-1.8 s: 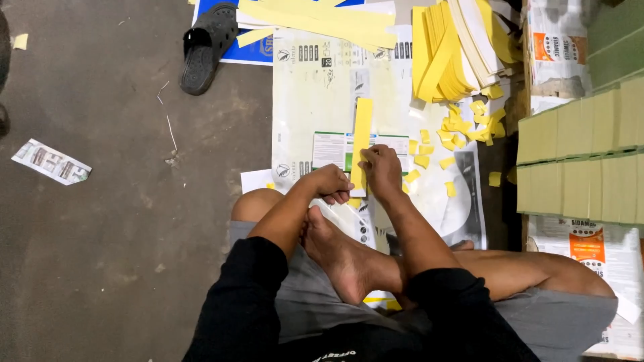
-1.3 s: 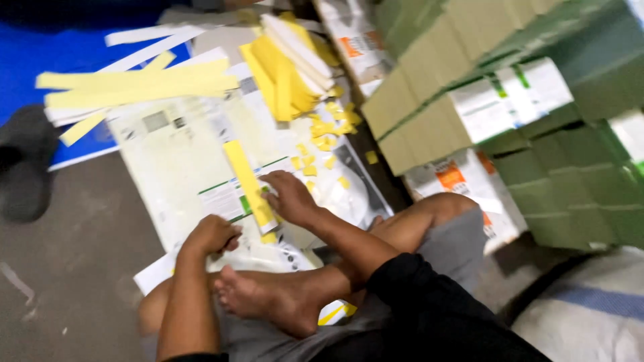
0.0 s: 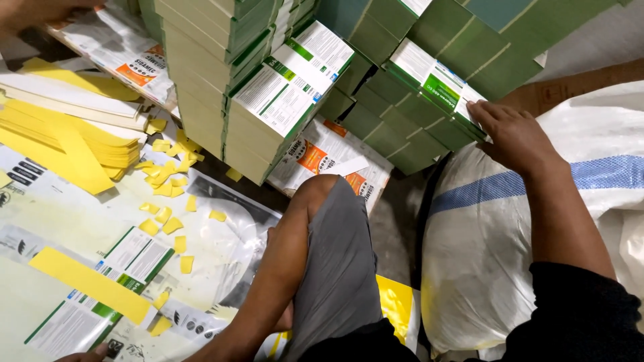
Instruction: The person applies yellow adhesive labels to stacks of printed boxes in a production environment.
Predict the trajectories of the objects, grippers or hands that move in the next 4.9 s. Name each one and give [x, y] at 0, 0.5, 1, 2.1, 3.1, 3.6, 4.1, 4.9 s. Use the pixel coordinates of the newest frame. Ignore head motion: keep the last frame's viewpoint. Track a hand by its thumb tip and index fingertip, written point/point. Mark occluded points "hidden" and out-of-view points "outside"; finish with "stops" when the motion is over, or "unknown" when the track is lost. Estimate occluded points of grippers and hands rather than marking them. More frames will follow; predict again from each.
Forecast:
stack of green and white printed labels: [440, 89] [448, 91] [442, 93] hidden [99, 275] [95, 280] [99, 276] [92, 273]
right hand: [479, 146]/[468, 104] [490, 153]/[480, 114] [492, 131]/[489, 134] unknown

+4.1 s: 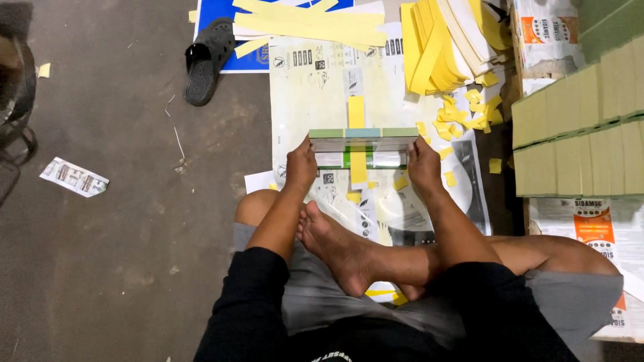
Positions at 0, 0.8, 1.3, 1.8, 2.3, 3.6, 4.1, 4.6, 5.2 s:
stack of green and white printed labels: [362, 138] [362, 132] [362, 137] [361, 143] [360, 150] [358, 154] [357, 152] stops
left hand: [312, 147]/[311, 131] [310, 139]/[309, 129] [312, 142]/[311, 133] [312, 142]/[313, 150] [313, 148]/[310, 153] [316, 178]/[332, 124] [315, 177]/[333, 125] [317, 179]/[333, 125] [325, 141]/[293, 136]
right hand: [410, 146]/[409, 136] [409, 141]/[412, 136] [409, 142]/[410, 134] [411, 139]/[411, 140] [406, 150]/[407, 151] [395, 183]/[378, 128] [394, 180]/[377, 125] [393, 183]/[378, 126] [396, 151]/[418, 129]

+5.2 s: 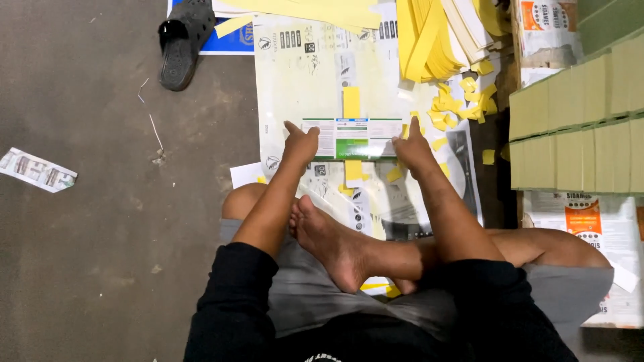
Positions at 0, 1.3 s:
left hand: [319, 131]/[284, 124] [340, 163]/[338, 151]
right hand: [394, 141]/[417, 118] [350, 106]/[373, 79]

